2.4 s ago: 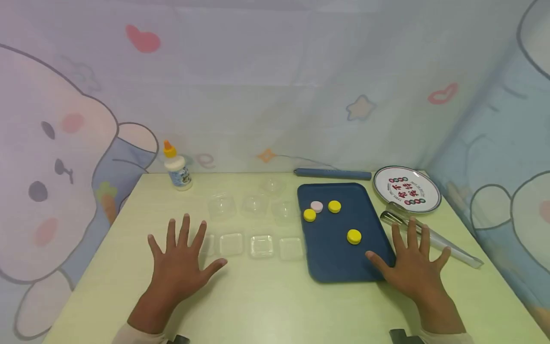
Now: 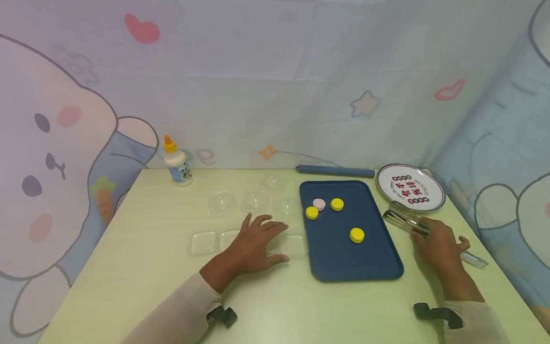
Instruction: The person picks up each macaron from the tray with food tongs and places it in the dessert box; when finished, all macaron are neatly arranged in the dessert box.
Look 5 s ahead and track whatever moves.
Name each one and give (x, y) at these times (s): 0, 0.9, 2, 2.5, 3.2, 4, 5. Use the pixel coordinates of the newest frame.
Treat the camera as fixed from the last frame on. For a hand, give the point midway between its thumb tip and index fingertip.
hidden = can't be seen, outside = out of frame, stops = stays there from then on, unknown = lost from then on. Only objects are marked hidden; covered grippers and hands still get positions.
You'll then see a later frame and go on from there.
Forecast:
metal food tongs: (431, 234) (432, 235) (412, 230) (406, 241) (406, 247) (403, 249) (392, 243)
yellow macaron: (357, 235) (357, 235) (357, 235) (357, 235) (357, 235) (358, 233) (348, 224)
right hand: (406, 223) (409, 223) (389, 220) (380, 229) (378, 235) (376, 239) (366, 232)

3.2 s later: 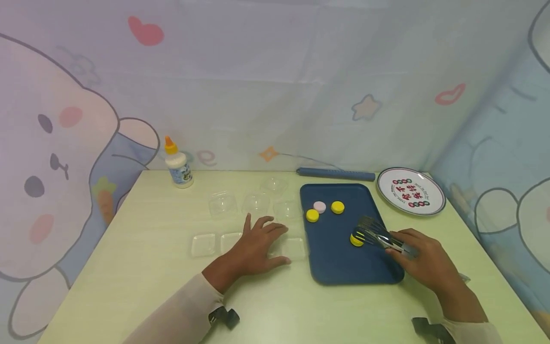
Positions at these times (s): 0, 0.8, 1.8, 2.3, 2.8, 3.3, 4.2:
metal food tongs: (407, 250) (404, 253) (392, 246) (375, 243) (357, 241) (343, 242) (338, 244)
yellow macaron: (357, 239) (359, 236) (348, 227) (330, 227) (313, 228) (299, 236) (294, 243)
right hand: (379, 239) (377, 242) (367, 235) (350, 233) (333, 231) (320, 236) (313, 239)

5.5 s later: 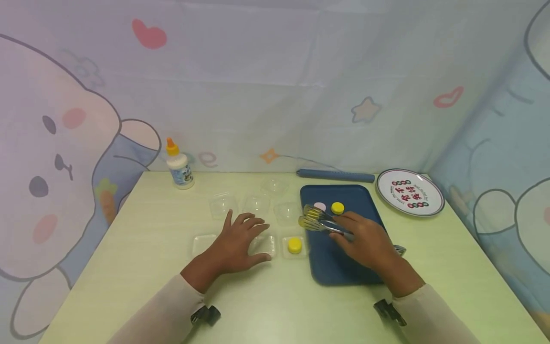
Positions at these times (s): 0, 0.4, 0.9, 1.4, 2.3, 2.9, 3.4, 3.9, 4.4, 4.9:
metal food tongs: (350, 232) (354, 229) (352, 230) (352, 230) (352, 230) (358, 226) (350, 229) (331, 238) (315, 243) (309, 245)
yellow macaron: (312, 216) (312, 216) (312, 216) (312, 216) (314, 214) (319, 208) (309, 212) (288, 221) (269, 235) (264, 241)
right hand: (326, 224) (332, 218) (331, 220) (329, 221) (331, 220) (335, 215) (325, 220) (307, 229) (293, 237) (286, 240)

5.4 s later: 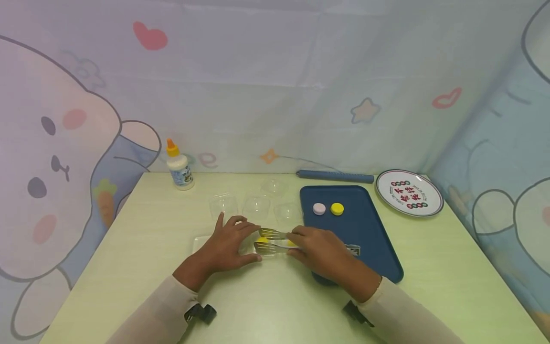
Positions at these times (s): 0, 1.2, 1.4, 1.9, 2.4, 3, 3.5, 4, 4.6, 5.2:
metal food tongs: (307, 245) (318, 241) (327, 239) (348, 232) (360, 228) (372, 222) stops
left hand: (260, 238) (247, 234) (240, 234) (231, 235) stops
right hand: (284, 242) (295, 234) (302, 231) (323, 223) (337, 218) (351, 211) stops

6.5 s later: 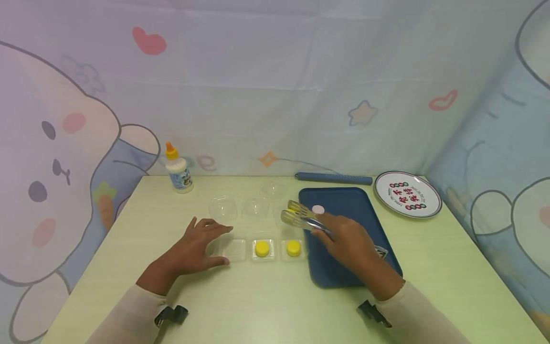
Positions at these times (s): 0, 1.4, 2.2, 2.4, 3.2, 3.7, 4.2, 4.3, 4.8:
metal food tongs: (333, 234) (279, 247) (274, 247) (275, 247) (300, 239) (331, 233) (350, 225) stops
yellow macaron: (291, 212) (237, 242) (233, 244) (233, 246) stops
left hand: (232, 240) (231, 240) (232, 239) (231, 239) (216, 239) (208, 240) stops
right hand: (310, 222) (259, 241) (254, 243) (255, 242) (280, 231) (310, 222) (330, 214) (332, 213) (334, 213)

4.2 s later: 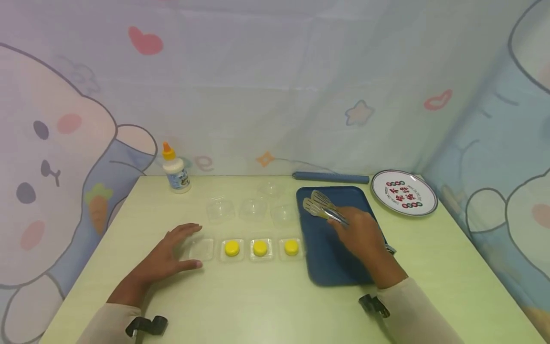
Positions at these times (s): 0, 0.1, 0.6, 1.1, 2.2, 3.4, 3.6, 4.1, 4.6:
metal food tongs: (347, 224) (349, 224) (350, 225) (349, 224) (348, 226) (349, 226) (349, 226) (349, 222) (332, 222)
pink macaron: (315, 209) (315, 209) (315, 209) (315, 209) (315, 209) (316, 208) (316, 208) (313, 203) (296, 202)
right hand: (327, 213) (329, 212) (332, 212) (330, 215) (329, 217) (330, 216) (331, 215) (329, 211) (312, 211)

